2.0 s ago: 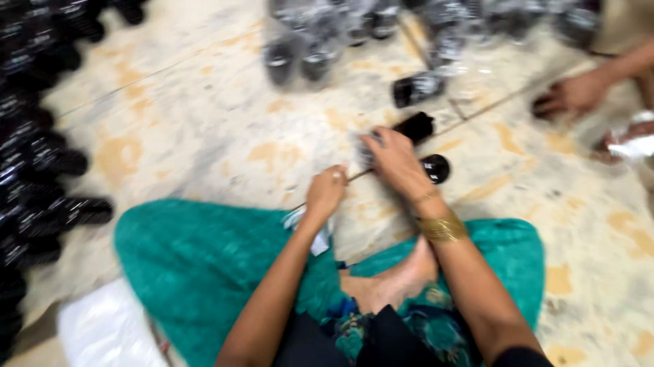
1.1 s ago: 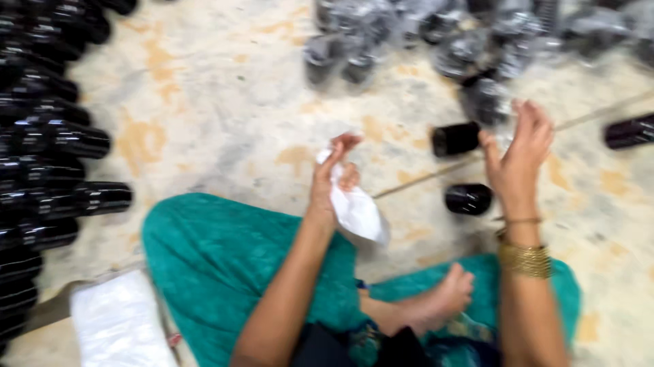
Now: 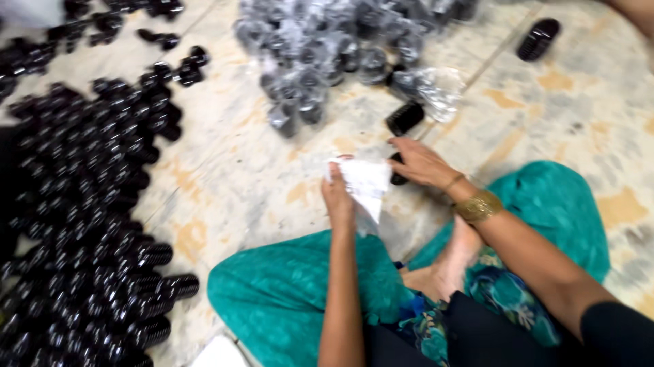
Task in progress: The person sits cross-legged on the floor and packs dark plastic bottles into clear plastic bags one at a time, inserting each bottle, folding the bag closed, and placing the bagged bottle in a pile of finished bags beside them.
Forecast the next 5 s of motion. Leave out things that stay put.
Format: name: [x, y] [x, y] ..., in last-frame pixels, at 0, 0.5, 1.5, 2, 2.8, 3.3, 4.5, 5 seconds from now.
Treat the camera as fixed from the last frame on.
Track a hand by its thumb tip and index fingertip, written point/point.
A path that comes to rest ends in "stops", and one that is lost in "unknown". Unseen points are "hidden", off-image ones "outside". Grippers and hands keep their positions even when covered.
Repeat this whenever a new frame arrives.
bunch of clear plastic bags: [363, 183] [383, 191] [386, 217] [383, 215] [385, 222] [405, 233] [387, 233] [381, 227]
clear plastic bag: hidden hidden hidden hidden hidden [425, 196] [401, 171] [401, 171]
left hand: [331, 163]/[346, 158] [350, 166]/[361, 166] [375, 189]/[373, 192] [370, 186]/[371, 189] [380, 190]/[384, 197] [401, 210]/[402, 208] [383, 179]/[386, 189] [382, 182]/[381, 188]
right hand: [384, 162]/[386, 137] [390, 159]/[390, 164] [395, 187]/[396, 195] [393, 187]/[403, 197] [396, 203]/[399, 202] [434, 188]/[427, 176] [409, 183]/[403, 185] [406, 187]/[397, 180]

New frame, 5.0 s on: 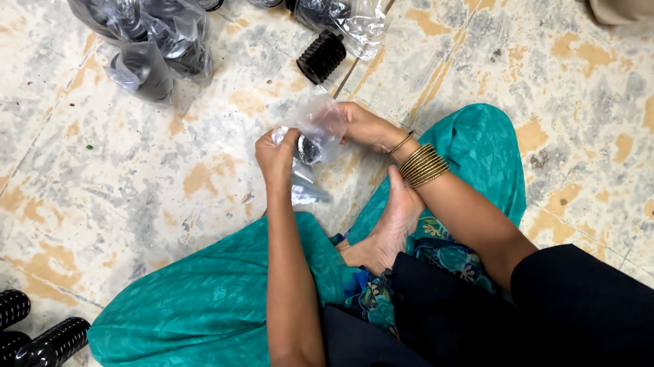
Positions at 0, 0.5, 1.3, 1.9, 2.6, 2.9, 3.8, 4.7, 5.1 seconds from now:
bunch of clear plastic bags: [302, 178] [296, 194] [300, 193] [294, 195] [298, 200] [299, 191] [307, 156] [289, 172] [290, 170]
black ribbed bottle: [310, 148] [310, 148] [304, 148] [306, 150] [288, 66] stops
black ribbed bottle base: [321, 57] [321, 57] [321, 57] [321, 57] [321, 57] [321, 57] [374, 41] [321, 114] [337, 122]
black domed bottle top: hidden hidden hidden hidden hidden hidden [346, 41] [298, 118] [319, 113]
clear plastic bag: [315, 120] [325, 135] [293, 138] [298, 144] [285, 57] stops
left hand: [294, 127]/[295, 134] [290, 151]/[294, 156] [289, 162]/[276, 158] [284, 164]/[271, 156] [288, 158]/[270, 155] [282, 146]/[273, 151] [286, 122]/[293, 131] [314, 142]/[301, 120] [294, 131]/[282, 124]
right hand: [323, 130]/[312, 122] [316, 137]/[307, 121] [316, 133]/[300, 126] [319, 143]/[299, 117] outside outside [349, 66]/outside [323, 142]/[322, 92] [335, 144]/[336, 97]

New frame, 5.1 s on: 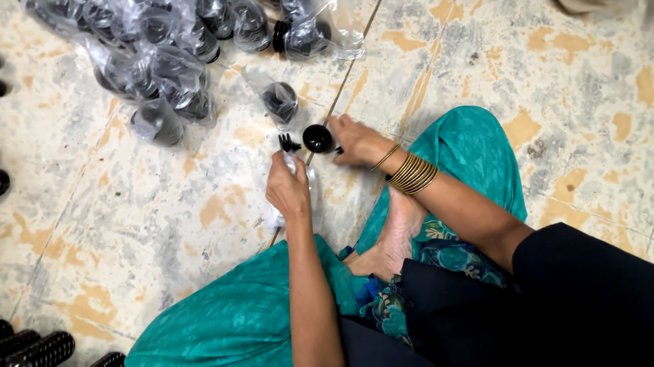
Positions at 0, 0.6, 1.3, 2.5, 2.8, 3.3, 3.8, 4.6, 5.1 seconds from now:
bunch of clear plastic bags: [296, 194] [315, 209] [319, 202] [327, 195] [313, 192] [315, 206] [314, 188] [310, 165] [314, 178]
black ribbed bottle base: [335, 143] [319, 124] [319, 124] [306, 139] [309, 146] [308, 147] [311, 138] [305, 132] [305, 132]
black domed bottle top: [318, 138] [308, 157] [310, 158] [301, 139] [306, 145] [304, 145] [309, 136] [304, 130] [304, 130]
left hand: [296, 157]/[284, 153] [303, 172]/[286, 183] [302, 174]/[298, 174] [321, 161]/[315, 148] [289, 157]/[302, 161] [298, 171]/[308, 172] [285, 149]/[291, 163] [296, 142]/[290, 145] [291, 154]/[295, 157]
right hand: [336, 164]/[332, 120] [312, 178]/[289, 150] [316, 173]/[287, 141] [307, 136]/[296, 121] [307, 155]/[298, 135] [311, 157]/[300, 130] [313, 147]/[299, 126] [300, 120]/[291, 94] [309, 148]/[317, 148]

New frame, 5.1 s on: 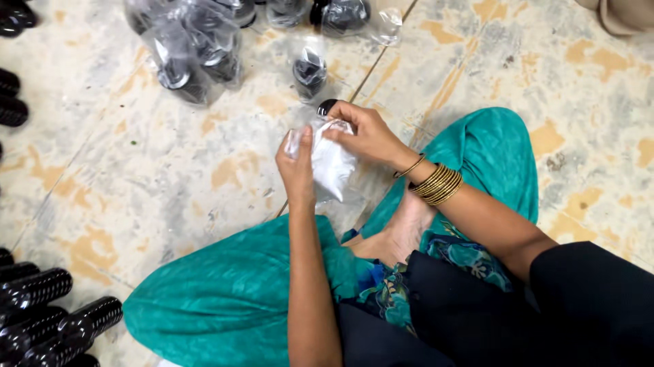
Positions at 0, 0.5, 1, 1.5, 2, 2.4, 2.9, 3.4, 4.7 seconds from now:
bunch of clear plastic bags: [329, 161] [328, 167] [328, 163] [330, 148] [328, 158] [325, 165] [330, 166] [339, 188] [329, 204]
black ribbed bottle base: [328, 109] [328, 109] [328, 109] [328, 109] [328, 109] [328, 109] [328, 109] [328, 109] [329, 145]
black domed bottle top: [328, 107] [328, 107] [328, 107] [328, 107] [328, 107] [328, 107] [328, 107] [328, 107] [328, 142]
clear plastic bag: hidden hidden hidden hidden hidden hidden hidden [358, 142] [348, 156]
left hand: [309, 134]/[313, 137] [317, 135]/[311, 144] [320, 132]/[310, 145] [321, 124]/[316, 123] [317, 133]/[315, 129] [313, 135]/[306, 138] [312, 137]/[314, 136] [327, 157]/[332, 150] [313, 153]/[305, 151]
right hand: [329, 129]/[338, 131] [331, 139]/[331, 130] [331, 130]/[332, 128] [330, 119]/[330, 120] [330, 125]/[334, 127] [327, 135]/[328, 133] [331, 129]/[336, 127] [356, 118]/[348, 112] [345, 141]/[324, 129]

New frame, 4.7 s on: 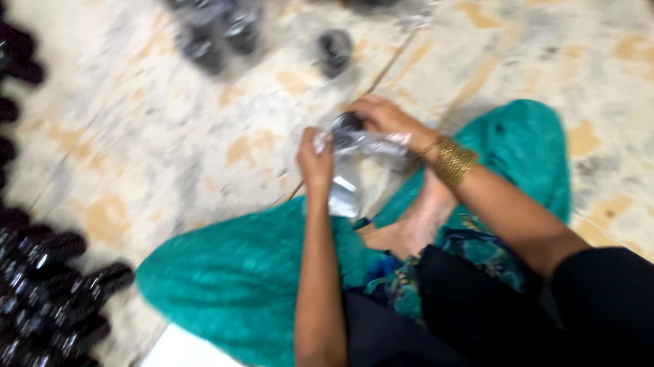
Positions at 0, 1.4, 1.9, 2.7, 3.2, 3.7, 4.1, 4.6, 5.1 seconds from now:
bunch of clear plastic bags: [342, 189] [309, 119] [317, 150] [310, 263] [311, 275] [313, 291] [314, 308] [283, 321] [299, 267]
black ribbed bottle base: [348, 127] [273, 26] hidden hidden hidden hidden hidden hidden hidden
black domed bottle top: [347, 124] [272, 19] hidden hidden hidden hidden hidden hidden hidden
clear plastic bag: [366, 141] [272, 22] hidden hidden hidden hidden hidden hidden hidden
left hand: [330, 134]/[322, 132] [306, 52]/[291, 33] [308, 107]/[315, 92] [264, 230]/[272, 230] unknown
right hand: [364, 124]/[344, 110] [336, 105]/[332, 99] outside [410, 11]/[393, 16] [306, 140]/[314, 101] outside outside unknown

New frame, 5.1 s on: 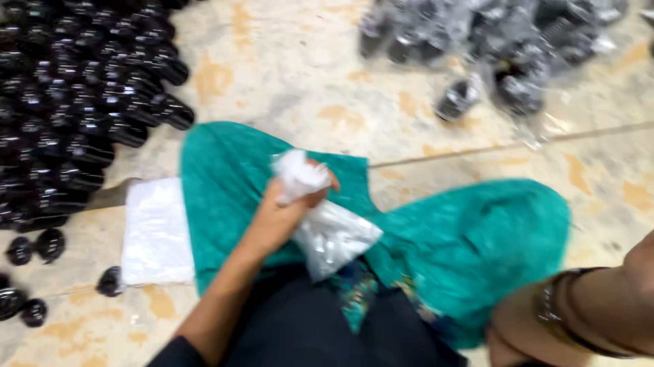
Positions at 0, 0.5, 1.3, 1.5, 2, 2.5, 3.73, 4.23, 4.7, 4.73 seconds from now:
bunch of clear plastic bags: [322, 219] [162, 176] [172, 143] [174, 136] [179, 121] [269, 132] [264, 270] [229, 241] [106, 151] [135, 151]
black ribbed bottle: [174, 112] [174, 112] [197, 126] [201, 128] [211, 134] [291, 130] hidden hidden [217, 53] [217, 53]
left hand: [325, 191]/[326, 191] [126, 150]/[121, 122] unknown
right hand: [598, 340]/[600, 227] [387, 197]/[373, 175] [356, 196]/[361, 192] [332, 194]/[335, 195] [350, 196]/[350, 179] [383, 191]/[384, 171] unknown

